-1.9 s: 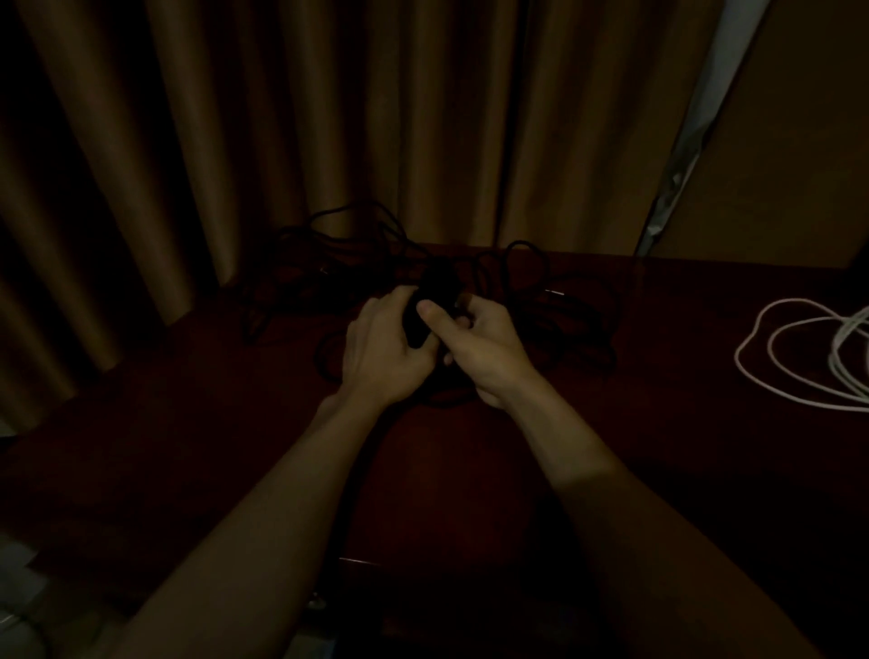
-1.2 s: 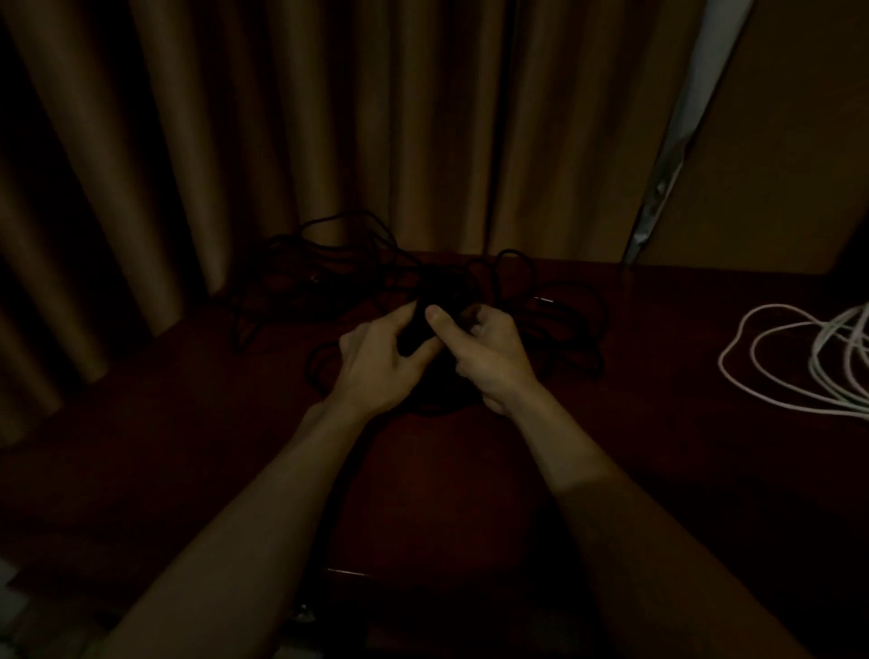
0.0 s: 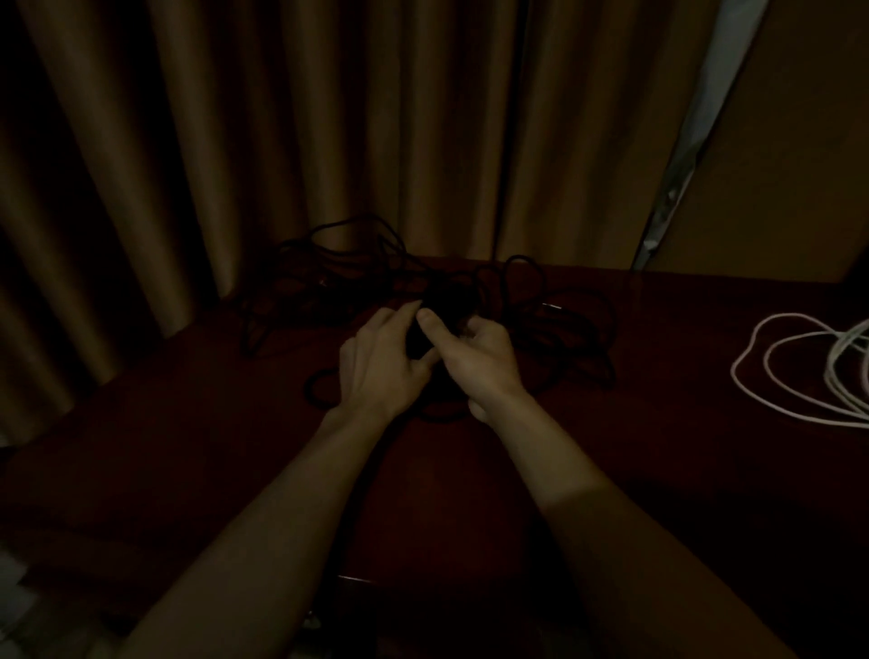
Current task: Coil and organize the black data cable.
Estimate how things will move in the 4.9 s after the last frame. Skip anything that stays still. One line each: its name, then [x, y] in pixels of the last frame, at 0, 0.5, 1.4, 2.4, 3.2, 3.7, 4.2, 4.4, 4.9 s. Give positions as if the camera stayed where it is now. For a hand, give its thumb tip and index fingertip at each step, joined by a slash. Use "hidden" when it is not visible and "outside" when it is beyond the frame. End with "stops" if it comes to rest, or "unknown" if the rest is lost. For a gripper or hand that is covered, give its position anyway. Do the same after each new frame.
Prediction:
black data cable: [437, 312] [448, 309] [439, 306] [441, 295] [437, 311] stops
left hand: [438, 340]/[422, 302] [450, 331]/[441, 311] [445, 334]/[448, 307] [444, 317]/[432, 282] [441, 334]/[456, 317] [442, 348]/[439, 323] [435, 342]/[427, 315] [433, 338]/[422, 308] [433, 333]/[421, 319]
right hand: [423, 309]/[426, 318] [450, 317]/[444, 326] [428, 314]/[431, 341] [441, 300]/[436, 313] [439, 307]/[439, 316] [432, 326]/[426, 332] [417, 329]/[429, 327] [415, 321]/[430, 327] [428, 326]/[431, 332]

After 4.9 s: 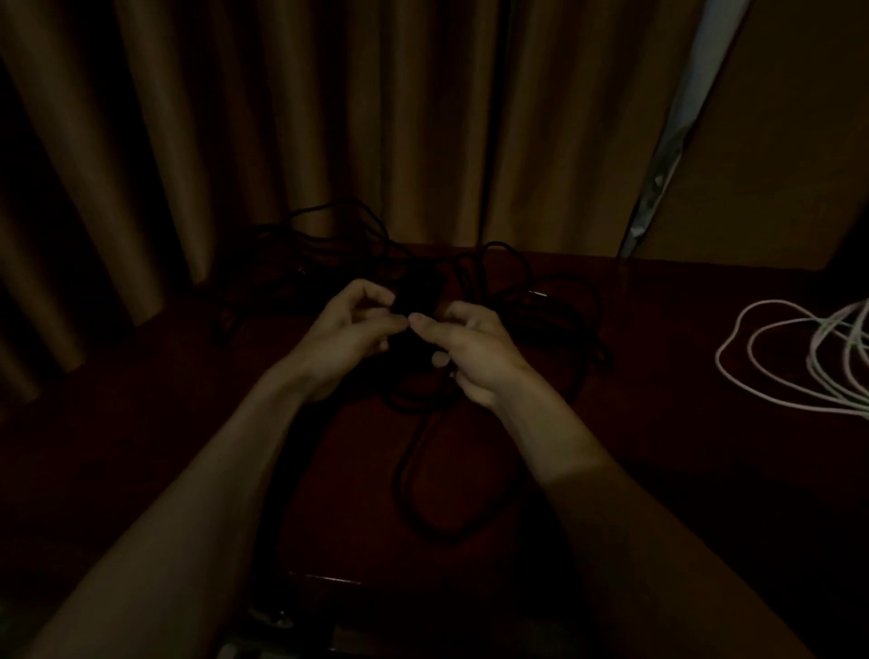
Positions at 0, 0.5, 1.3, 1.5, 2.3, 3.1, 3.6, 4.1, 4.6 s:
left hand: [413, 321]/[401, 306] [417, 321]/[420, 310] [420, 329]/[407, 303] [425, 340]/[422, 338] [407, 324]/[420, 316] [419, 316]/[413, 280] [418, 320]/[430, 308] [414, 330]/[397, 276] [416, 323]/[421, 317]
right hand: [408, 314]/[412, 320] [418, 325]/[417, 332] [401, 318]/[399, 327] [406, 319]/[417, 338] [433, 301]/[422, 331] [413, 301]/[398, 318] [415, 300]/[400, 315] [399, 305]/[399, 319] [412, 309]/[400, 318]

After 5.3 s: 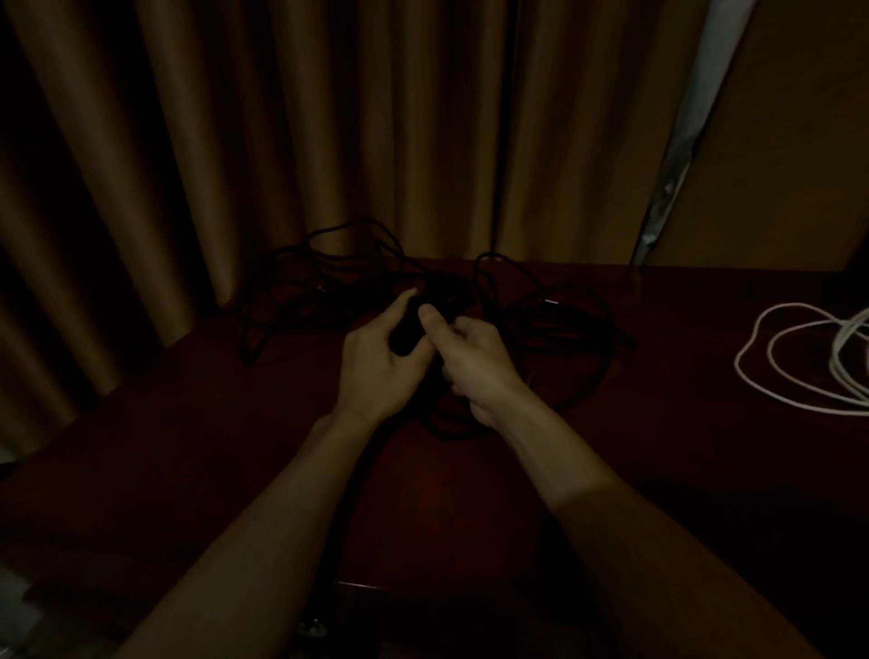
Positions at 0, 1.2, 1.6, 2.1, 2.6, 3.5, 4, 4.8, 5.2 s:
left hand: [435, 325]/[416, 285] [435, 342]/[430, 304] [426, 339]/[438, 329] [431, 333]/[416, 305] [422, 335]/[429, 320] [440, 348]/[429, 308] [434, 335]/[427, 309] [431, 351]/[409, 319] [422, 340]/[407, 331]
right hand: [425, 303]/[423, 310] [425, 318]/[441, 347] [426, 323]/[435, 331] [424, 320]/[429, 344] [405, 322]/[407, 342] [422, 313]/[435, 353] [432, 308]/[430, 350] [416, 308]/[440, 356] [440, 328]/[456, 358]

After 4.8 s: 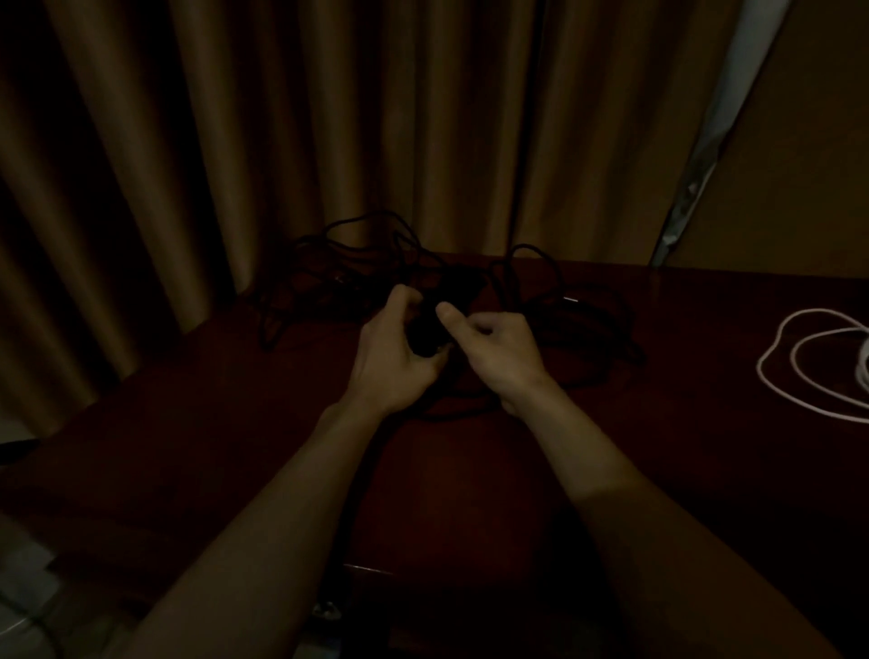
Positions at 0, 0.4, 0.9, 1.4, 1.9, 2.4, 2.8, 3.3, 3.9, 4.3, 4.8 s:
black data cable: [441, 304] [449, 306] [434, 304] [445, 305] [450, 306] [463, 311] [459, 307] [453, 306] [456, 303] [446, 300] [456, 303]
left hand: [448, 343]/[428, 311] [441, 332]/[425, 322] [450, 322]/[452, 306] [468, 330]/[464, 322] [461, 332]/[456, 327] [473, 343]/[456, 312] [465, 345]/[471, 319] [447, 340]/[450, 333] [450, 320]/[463, 313] [451, 322]/[447, 296] [455, 338]/[449, 297]
right hand: [436, 300]/[457, 349] [458, 320]/[473, 351] [441, 316]/[434, 339] [452, 304]/[444, 331] [434, 310]/[443, 324] [442, 323]/[446, 334] [449, 330]/[444, 318] [438, 319]/[445, 345] [454, 316]/[444, 321] [446, 311]/[441, 339] [447, 311]/[440, 321]

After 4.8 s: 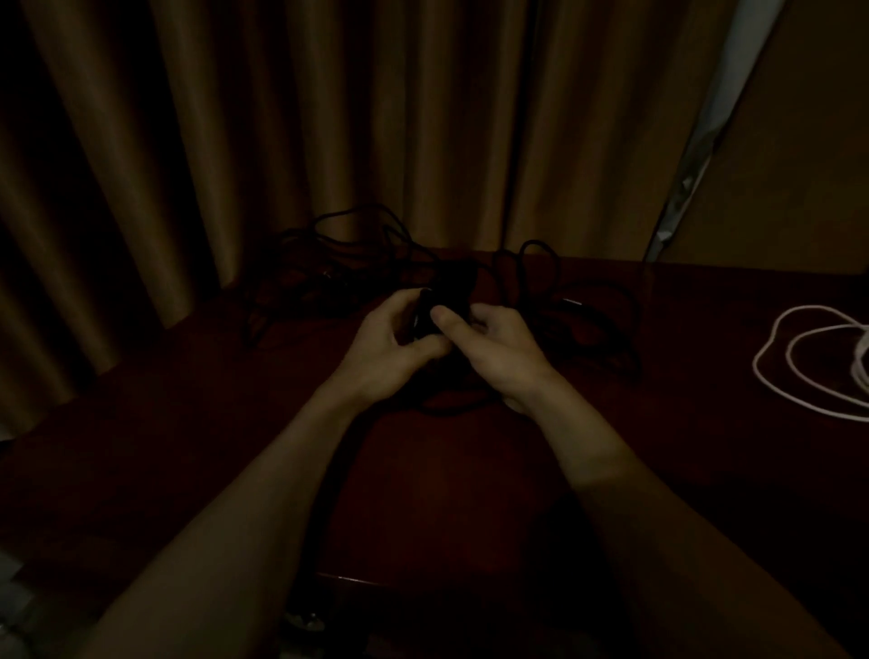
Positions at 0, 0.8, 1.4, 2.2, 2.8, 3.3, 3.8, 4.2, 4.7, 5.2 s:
black data cable: [447, 299] [451, 301] [456, 302] [445, 307] [437, 310] [421, 311] [424, 299] [429, 296] [430, 303] [428, 293]
left hand: [446, 336]/[440, 292] [448, 334]/[435, 274] [457, 336]/[458, 284] [454, 337]/[449, 297] [445, 334]/[440, 310] [443, 338]/[413, 310] [440, 315]/[403, 263] [439, 314]/[430, 272] [456, 334]/[448, 311] [441, 322]/[437, 311]
right hand: [438, 307]/[431, 317] [444, 293]/[438, 329] [432, 308]/[438, 322] [440, 326]/[440, 322] [450, 342]/[471, 355] [459, 333]/[443, 343] [450, 338]/[436, 319] [433, 322]/[435, 334] [433, 316]/[427, 334] [429, 304]/[456, 321]

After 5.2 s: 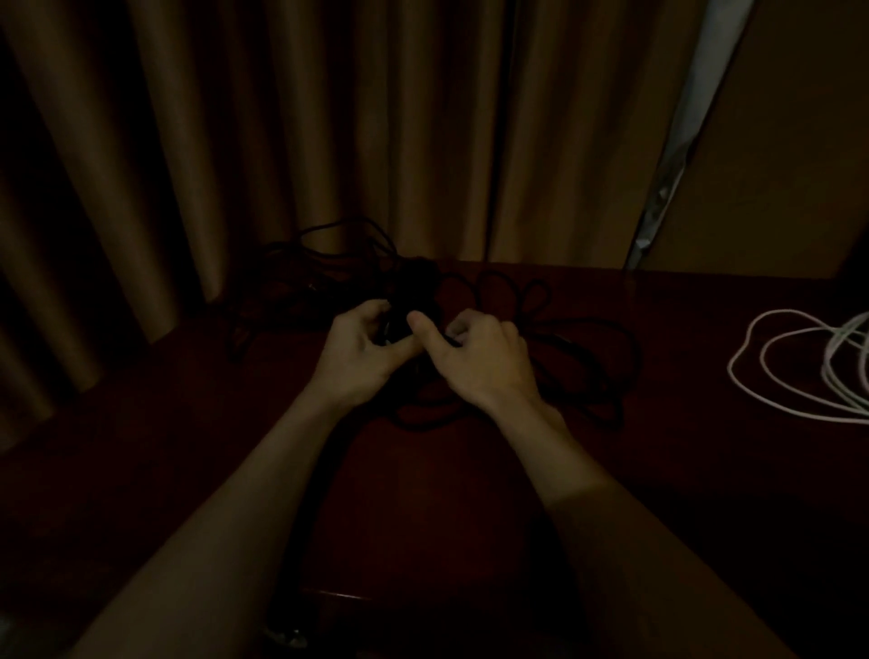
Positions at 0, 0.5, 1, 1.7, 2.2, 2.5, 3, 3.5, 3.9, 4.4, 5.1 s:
black data cable: [410, 304] [419, 332] [421, 333] [438, 347] [401, 298] [394, 295] [413, 295] [413, 311] [397, 315] [405, 318] [405, 319]
left hand: [423, 333]/[419, 322] [423, 355]/[411, 328] [438, 352]/[411, 295] [422, 348]/[437, 335] [383, 277]/[435, 288] [364, 273]/[407, 292] [400, 285]/[408, 299] [436, 349]/[426, 293] [422, 330]/[395, 298] [424, 333]/[413, 315] [434, 333]/[419, 304]
right hand: [410, 316]/[439, 332] [431, 356]/[431, 354] [426, 340]/[435, 340] [450, 303]/[459, 318] [453, 303]/[439, 325] [435, 313]/[430, 346] [402, 310]/[413, 336] [426, 304]/[412, 318] [426, 313]/[421, 320] [395, 323]/[399, 323] [415, 313]/[419, 341]

